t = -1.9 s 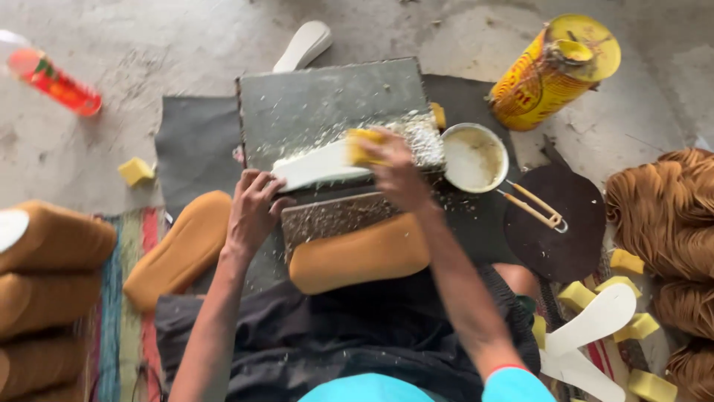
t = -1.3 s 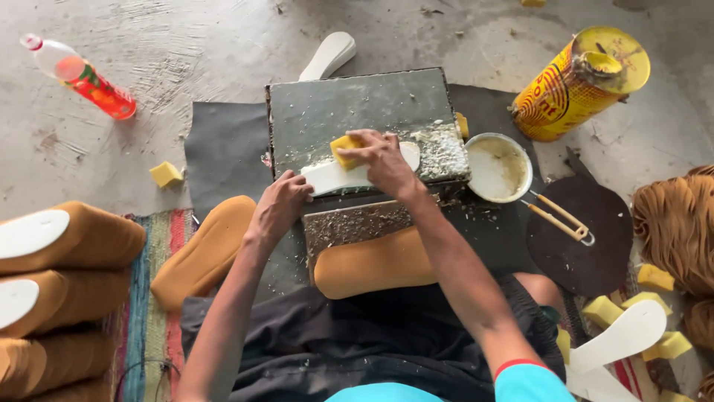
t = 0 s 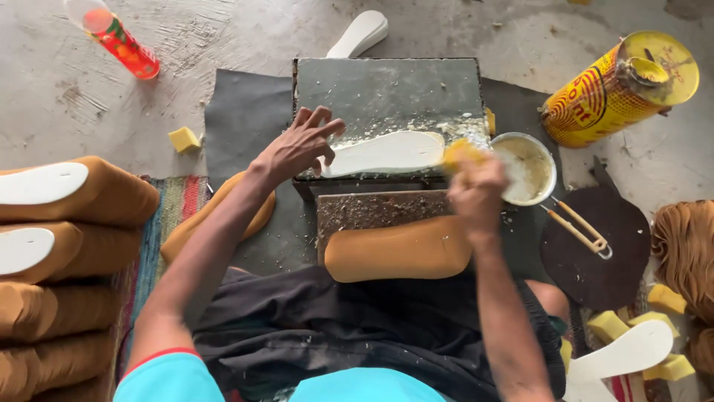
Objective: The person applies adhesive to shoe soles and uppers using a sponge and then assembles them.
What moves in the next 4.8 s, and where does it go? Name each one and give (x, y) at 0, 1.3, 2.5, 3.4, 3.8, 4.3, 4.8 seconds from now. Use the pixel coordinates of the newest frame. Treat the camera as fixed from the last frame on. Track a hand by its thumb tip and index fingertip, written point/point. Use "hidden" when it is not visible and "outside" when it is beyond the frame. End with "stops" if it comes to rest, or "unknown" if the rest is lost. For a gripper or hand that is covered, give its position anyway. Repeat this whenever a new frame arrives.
yellow glue sponge: (460, 155) (481, 152) stops
white foam insole: (383, 154) (389, 246) (393, 244) (407, 243) (407, 243) (407, 243) hidden
tan sole-shaped fabric piece: (212, 221) (212, 221) (212, 221) (212, 221) (231, 221) (390, 325) (398, 236)
left hand: (322, 176)/(326, 166) (330, 249)/(312, 227) (335, 249)/(321, 234) (238, 201)/(230, 197) (221, 208)/(222, 205) (348, 324)/(366, 299) (343, 246)/(336, 231)
right hand: (459, 175)/(454, 153) (450, 232)/(465, 217) (429, 277)/(402, 236) (530, 295)/(521, 287) (502, 292)/(499, 289) (386, 312)/(403, 279) (454, 231)/(456, 226)

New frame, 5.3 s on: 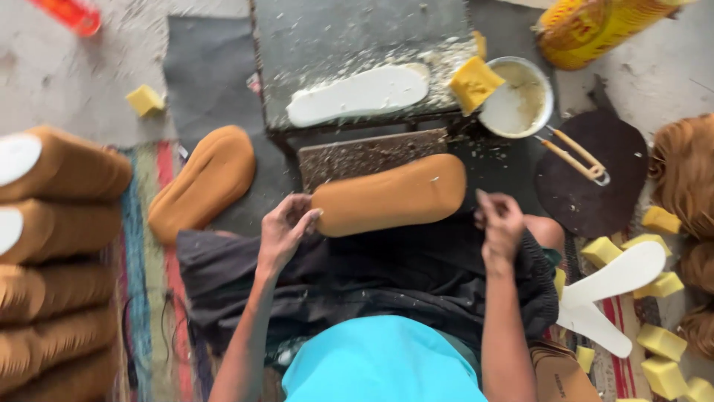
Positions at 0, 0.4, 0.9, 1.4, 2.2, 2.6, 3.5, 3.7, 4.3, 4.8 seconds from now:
yellow glue sponge: (475, 85) (475, 85) (471, 70) (493, 106) (435, 58) (442, 61) (340, 105) (485, 66) (472, 73) (472, 73)
white foam insole: (358, 95) (358, 95) (358, 95) (358, 95) (358, 95) (358, 95) (358, 95) (358, 95) (372, 86) (405, 111)
left hand: (317, 210)/(314, 202) (314, 212)/(309, 201) (300, 121)/(290, 102) (299, 130)/(296, 108) (301, 134)/(306, 109) (306, 104)/(308, 100) (282, 122)/(302, 115) (302, 122)/(308, 107) (328, 75)/(335, 72) (307, 91)/(306, 84)
right hand: (483, 199)/(490, 201) (473, 226)/(477, 228) (466, 90)/(484, 63) (503, 119)/(500, 105) (432, 79)/(415, 68) (426, 78)/(423, 63) (364, 125)/(350, 109) (487, 85)/(489, 62) (499, 190)/(512, 180) (495, 111)/(518, 84)

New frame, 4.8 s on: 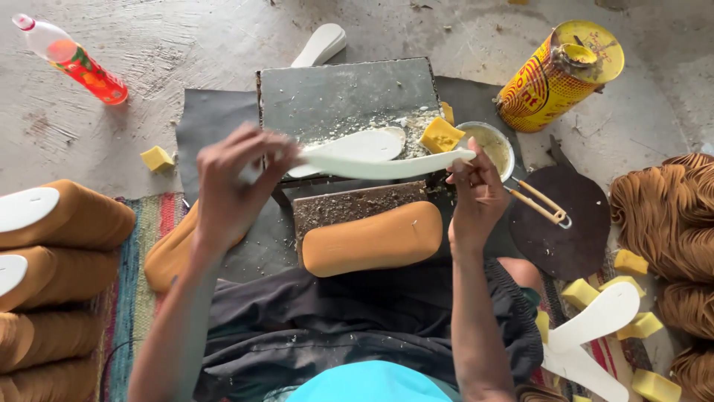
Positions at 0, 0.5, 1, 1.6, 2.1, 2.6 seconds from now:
white foam insole: (379, 168) (382, 239) (370, 236) (371, 236) (369, 239) (378, 231)
left hand: (294, 153)/(294, 147) (322, 252)/(307, 230) (317, 247)/(302, 233) (318, 246)/(302, 234) (315, 252)/(297, 237) (218, 189)/(205, 173)
right hand: (456, 166)/(472, 144) (434, 225)/(446, 213) (421, 220)/(439, 212) (418, 257)/(387, 223) (411, 271)/(379, 234) (459, 262)/(456, 251)

